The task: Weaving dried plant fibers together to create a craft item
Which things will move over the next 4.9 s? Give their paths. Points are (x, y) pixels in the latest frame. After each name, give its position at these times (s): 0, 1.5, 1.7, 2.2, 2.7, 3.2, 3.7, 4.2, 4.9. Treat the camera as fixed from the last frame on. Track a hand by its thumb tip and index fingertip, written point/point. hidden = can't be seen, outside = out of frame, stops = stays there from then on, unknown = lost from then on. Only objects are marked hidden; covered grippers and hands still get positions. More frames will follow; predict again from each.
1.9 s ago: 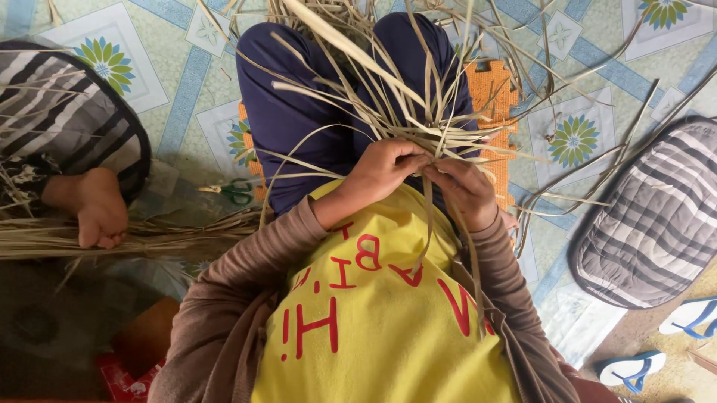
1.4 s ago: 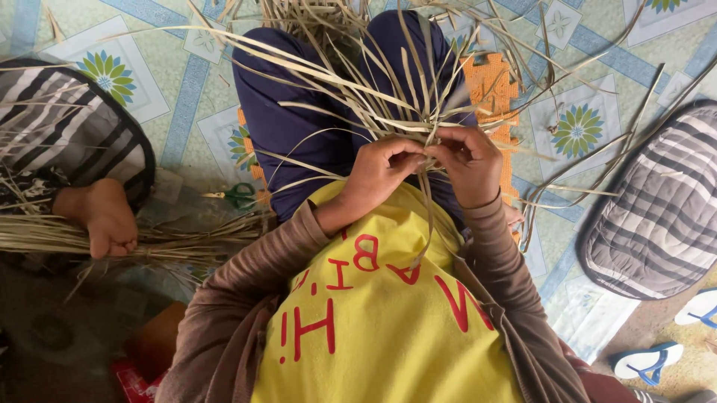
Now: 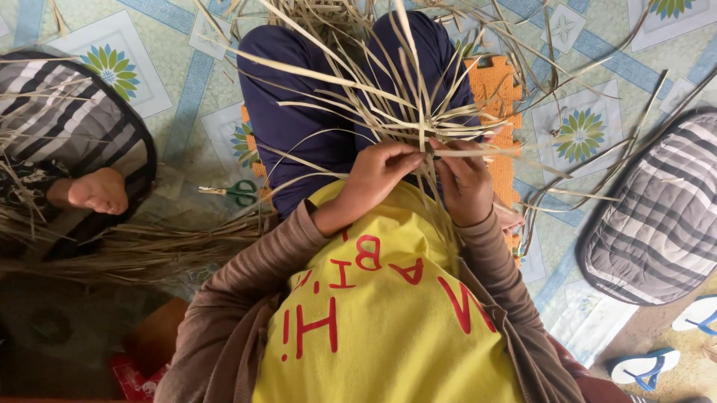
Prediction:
left hand: (421, 160)/(422, 156) (422, 166)/(422, 165) (425, 163)/(420, 164) (425, 167)/(429, 162) (426, 156)/(428, 153) (400, 177)/(404, 171) (410, 159)/(407, 153) (420, 157)/(421, 154) (416, 158)/(423, 152)
right hand: (438, 159)/(432, 137) (430, 157)/(436, 152) (433, 172)/(428, 171) (430, 152)/(437, 150) (438, 168)/(443, 157) (435, 159)/(422, 150) (428, 167)/(417, 163) (433, 151)/(425, 140) (424, 165)/(426, 160)

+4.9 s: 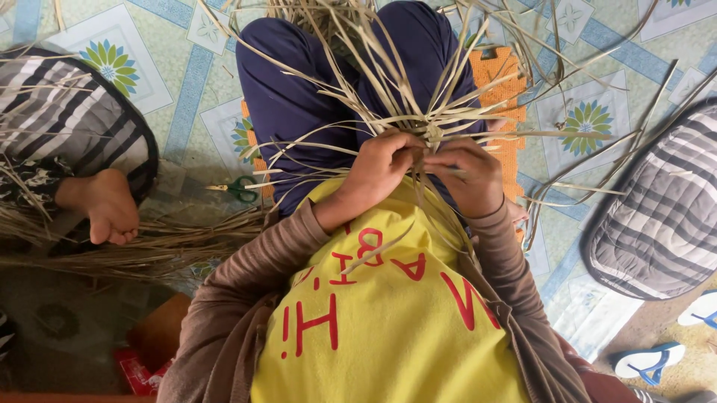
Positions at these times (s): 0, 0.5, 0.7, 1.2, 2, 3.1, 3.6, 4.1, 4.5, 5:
partly woven straw craft with loose strands: (427, 135) (424, 133) (424, 134) (432, 139) (448, 95) (395, 121) (383, 116) (366, 104) (305, 115) (289, 90)
left hand: (416, 153)/(424, 148) (417, 154)/(419, 151) (425, 162)/(420, 155) (440, 181)/(432, 171) (423, 99)/(433, 88) (379, 68)/(388, 65) (357, 56)/(361, 67) (325, 65)/(345, 91) (263, 56)/(277, 92) (249, 64)/(274, 83)
right hand: (425, 160)/(427, 156) (397, 194)/(414, 190) (442, 165)/(454, 170) (429, 160)/(436, 70) (431, 126)/(481, 62) (430, 121)/(400, 148) (422, 143)/(397, 147) (373, 135)/(401, 76) (378, 169)/(341, 161) (420, 138)/(387, 135)

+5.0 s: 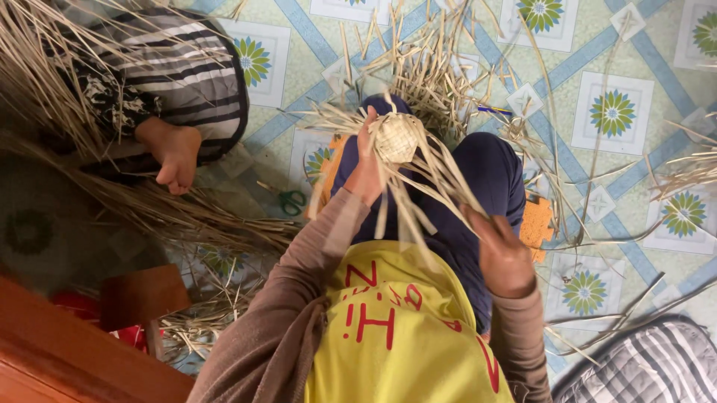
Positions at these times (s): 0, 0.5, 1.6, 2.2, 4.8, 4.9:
partly woven straw craft with loose strands: (394, 140) (405, 133) (426, 143) (446, 162) (264, 55) (277, 76)
left hand: (365, 107)/(378, 129) (373, 108)/(402, 112) (396, 116)/(405, 127) (428, 129)/(427, 138) (228, 53)/(250, 59) (238, 51)/(260, 57)
right hand: (482, 223)/(460, 208) (542, 240)/(542, 230) (423, 203)/(420, 192) (434, 188)/(474, 151) unknown

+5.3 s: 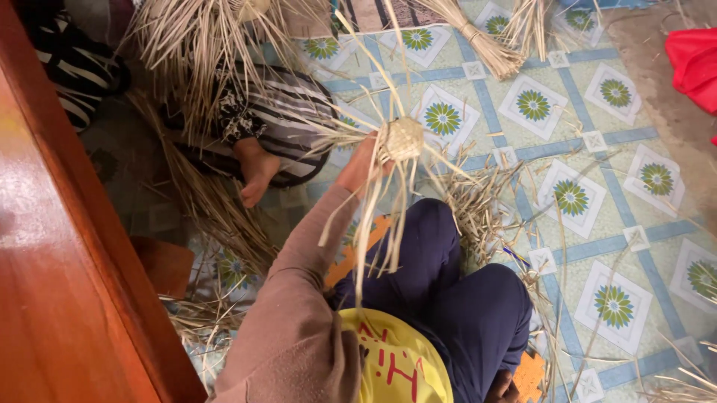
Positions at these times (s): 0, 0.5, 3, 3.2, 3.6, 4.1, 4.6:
partly woven straw craft with loose strands: (401, 139) (443, 143) (446, 181) (468, 206) (507, 253) (533, 277) (518, 268)
left hand: (376, 116)/(388, 127) (412, 112)/(415, 129) (457, 157)/(437, 167) (441, 180)/(462, 170) (499, 229)/(526, 226) (581, 255)/(564, 268) (548, 255)/(546, 254)

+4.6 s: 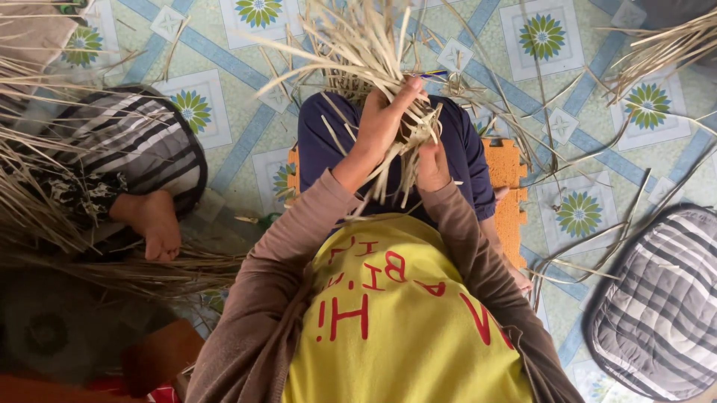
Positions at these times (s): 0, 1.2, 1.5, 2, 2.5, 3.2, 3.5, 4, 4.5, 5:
partly woven straw craft with loose strands: (414, 118) (471, 147) (456, 162) (431, 169) (437, 175) (444, 178) (445, 186) (453, 192) (444, 195) (447, 183)
left hand: (416, 88)/(422, 84) (462, 123)/(474, 127) (448, 142)/(458, 145) (418, 134)/(421, 152) (417, 183)/(416, 185) (436, 202)/(426, 201) (439, 205)/(421, 211) (456, 210)/(441, 211) (430, 214)/(429, 206) (448, 197)/(436, 209)
right hand: (427, 146)/(419, 116) (529, 210)/(610, 147) (393, 199)/(412, 162) (417, 206)/(463, 149) (419, 203)/(458, 158) (448, 255)/(476, 194) (473, 357)/(479, 343) (431, 275)/(429, 274) (450, 215)/(463, 174) (448, 192)/(450, 189)

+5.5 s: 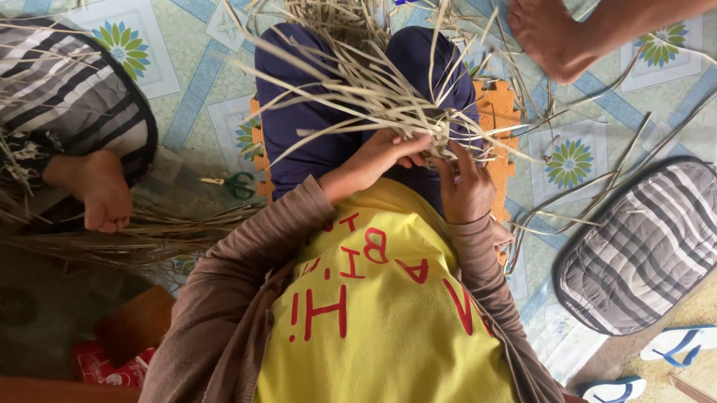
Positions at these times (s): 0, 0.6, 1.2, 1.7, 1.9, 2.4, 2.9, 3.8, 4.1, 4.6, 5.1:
partly woven straw craft with loose strands: (435, 132) (431, 140) (427, 136) (421, 139) (420, 137) (421, 135) (421, 132) (420, 127) stops
left hand: (427, 139)/(432, 145) (425, 158)/(428, 145) (422, 153)/(420, 137) (420, 153)/(417, 144) (420, 150)/(415, 142) (419, 156)/(419, 148) (419, 154)/(420, 143) (423, 147)/(419, 155) (426, 149)/(422, 141) (421, 149)/(419, 142) (416, 149)/(417, 128)
right hand: (434, 161)/(453, 142) (439, 157)/(445, 148) (438, 152)/(440, 134) (434, 146)/(429, 132) (433, 141)/(426, 132) (431, 152)/(429, 127) (431, 145)/(418, 130) (428, 144)/(422, 127) (420, 140)/(434, 119) (464, 187)/(461, 160) (430, 136)/(422, 136)

